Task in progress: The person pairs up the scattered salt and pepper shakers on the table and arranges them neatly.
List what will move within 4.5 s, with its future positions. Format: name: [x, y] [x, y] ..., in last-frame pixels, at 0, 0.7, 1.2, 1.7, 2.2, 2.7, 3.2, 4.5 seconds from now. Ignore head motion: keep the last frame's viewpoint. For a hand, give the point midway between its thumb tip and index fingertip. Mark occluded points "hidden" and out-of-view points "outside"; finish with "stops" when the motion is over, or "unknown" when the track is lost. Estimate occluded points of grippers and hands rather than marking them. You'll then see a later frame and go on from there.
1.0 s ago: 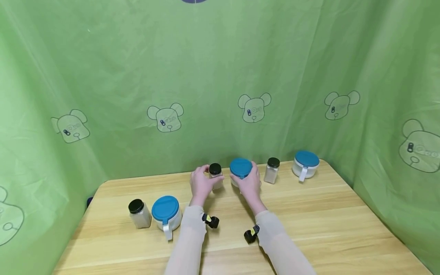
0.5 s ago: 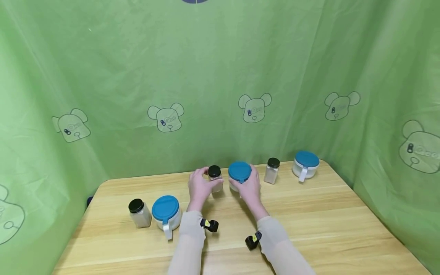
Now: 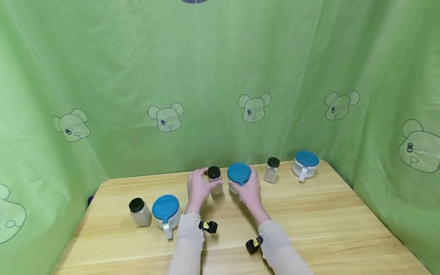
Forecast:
black-capped glass shaker: [215, 180] [214, 184] [214, 188] [214, 191] [214, 195] [215, 197] [217, 198] [216, 200]
white seasoning pot with blue lid: [239, 177] [238, 183] [238, 185] [237, 189] [237, 192] [237, 196] [237, 198] [236, 199]
left hand: [227, 174] [227, 180] [226, 183] [227, 186] [226, 190] [228, 191] [229, 192] [229, 195]
right hand: [251, 172] [250, 178] [249, 180] [249, 183] [249, 187] [248, 190] stops

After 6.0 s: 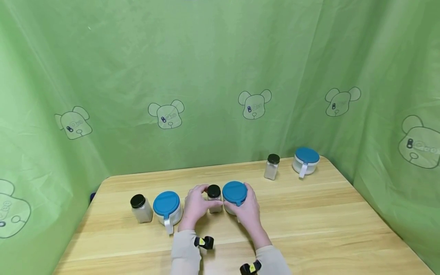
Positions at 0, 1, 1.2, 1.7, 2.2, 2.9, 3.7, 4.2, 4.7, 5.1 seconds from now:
left hand: [227, 193] [227, 194] [227, 194] [227, 194] [227, 190] [226, 185] [237, 183] [246, 186] [251, 187] [261, 189]
right hand: [246, 191] [246, 192] [246, 192] [245, 191] [244, 190] [250, 182] [271, 177] [283, 170] [298, 164] [307, 159]

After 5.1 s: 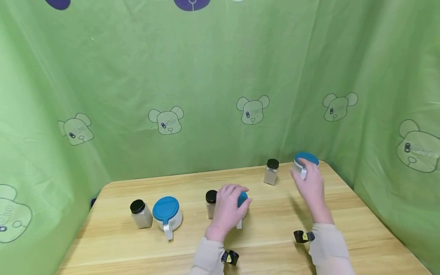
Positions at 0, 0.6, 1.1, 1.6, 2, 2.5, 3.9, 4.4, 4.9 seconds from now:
left hand: [260, 193] [269, 184] [275, 172] [277, 164] [280, 161] [278, 162] [282, 168] stops
right hand: [305, 163] [313, 159] [319, 155] [320, 157] [321, 158] [319, 158] stops

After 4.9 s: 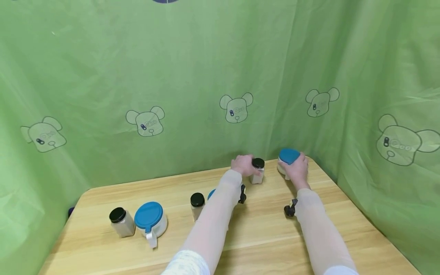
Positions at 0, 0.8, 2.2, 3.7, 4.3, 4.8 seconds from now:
black-capped glass shaker: [258, 170] [263, 168] [263, 169] [267, 183] [268, 188] [268, 191]
white seasoning pot with blue lid: [289, 162] [287, 162] [288, 168] [290, 180] [291, 184] [289, 187]
left hand: [268, 167] [273, 163] [274, 165] [278, 179] [279, 185] [279, 188]
right hand: [301, 156] [299, 157] [299, 161] [300, 171] [302, 177] [300, 179]

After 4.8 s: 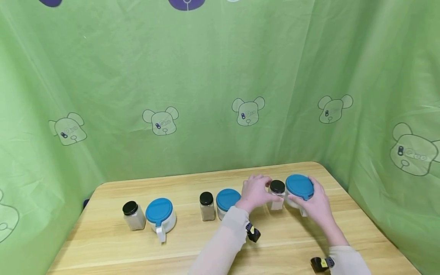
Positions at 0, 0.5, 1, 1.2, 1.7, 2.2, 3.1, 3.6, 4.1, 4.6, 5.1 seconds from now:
white seasoning pot with blue lid: [298, 191] [299, 192] [298, 195] [298, 195] [297, 197] [297, 198] [297, 200] stops

